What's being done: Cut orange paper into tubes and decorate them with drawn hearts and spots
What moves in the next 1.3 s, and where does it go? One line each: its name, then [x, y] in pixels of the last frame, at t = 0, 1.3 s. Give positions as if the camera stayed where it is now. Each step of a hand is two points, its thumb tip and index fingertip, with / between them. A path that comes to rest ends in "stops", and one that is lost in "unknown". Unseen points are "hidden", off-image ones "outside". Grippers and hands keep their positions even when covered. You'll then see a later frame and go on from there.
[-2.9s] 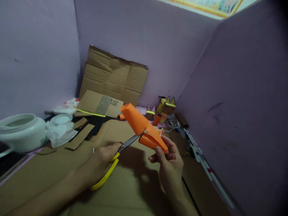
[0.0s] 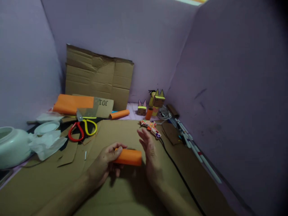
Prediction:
longer orange paper tube: [127, 157] [134, 161]
left hand: [127, 149]/[126, 148] [127, 171]/[137, 163]
right hand: [148, 143]/[139, 133] [119, 167]/[124, 160]

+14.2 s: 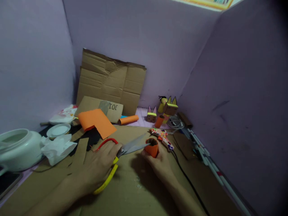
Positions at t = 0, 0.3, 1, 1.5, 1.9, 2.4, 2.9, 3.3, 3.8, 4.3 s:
scissors with red and yellow handles: [118, 155] [124, 161] [125, 163] [125, 162] [125, 161] [125, 160] [124, 160] [124, 161] [120, 157] [114, 149]
longer orange paper tube: [152, 148] [148, 153] [146, 155] [149, 149] [147, 152] [147, 152] [145, 154] [145, 154] [145, 152] [147, 151]
left hand: [110, 159]/[123, 150] [114, 162]/[126, 152] [112, 165]/[127, 154] unknown
right hand: [142, 151]/[146, 146] [142, 162]/[139, 154] [143, 165]/[137, 153] [139, 153]/[145, 150] [144, 151]/[143, 147] [140, 159]/[139, 150] [139, 161]/[137, 152] [139, 161]/[135, 151] [138, 161]/[139, 153] [139, 161]/[141, 149]

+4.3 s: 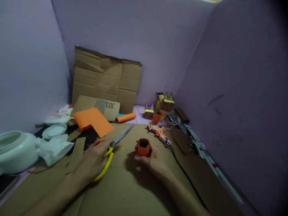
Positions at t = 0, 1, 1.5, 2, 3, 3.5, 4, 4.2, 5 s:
longer orange paper tube: [144, 148] [150, 147] [149, 147] [148, 146] [124, 163] [104, 138] [101, 135] [106, 141] [129, 144]
left hand: [110, 150]/[115, 146] [111, 148]/[114, 142] [121, 155]/[119, 148] [107, 151]/[110, 146] [124, 169]/[126, 150] [104, 142]/[99, 131] [104, 137]/[98, 128] [109, 144]/[106, 134] [130, 147]/[130, 134]
right hand: [135, 158]/[138, 145] [150, 142]/[150, 136] unknown

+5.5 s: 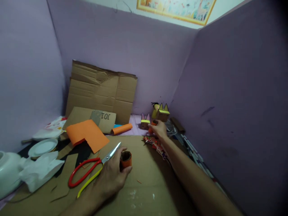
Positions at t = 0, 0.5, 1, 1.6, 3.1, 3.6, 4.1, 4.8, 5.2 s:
scissors with red and yellow handles: [98, 165] [98, 165] [98, 165] [98, 165] [98, 165] [98, 165] [102, 165] [118, 179] [124, 179]
longer orange paper tube: [126, 160] [130, 162] [130, 162] [131, 165] [124, 160] [142, 175] [148, 164] [152, 158] [152, 156]
shorter orange paper tube: [153, 127] [141, 162] [141, 162] [142, 162] [145, 163] [125, 171] stops
left hand: [127, 166]/[127, 150] [131, 171]/[133, 163] [132, 171]/[133, 165] [137, 170]/[135, 160] [123, 156]/[131, 156] [138, 171]/[138, 184] [91, 182]/[101, 164] [112, 183]/[123, 166] [112, 188]/[124, 166]
right hand: [149, 123]/[151, 121] [134, 174]/[135, 165] [134, 173]/[136, 166] [141, 166]/[137, 156] [146, 157]/[142, 158] [147, 174]/[137, 165] [153, 162]/[148, 155] [156, 160]/[154, 150] [156, 160]/[154, 148]

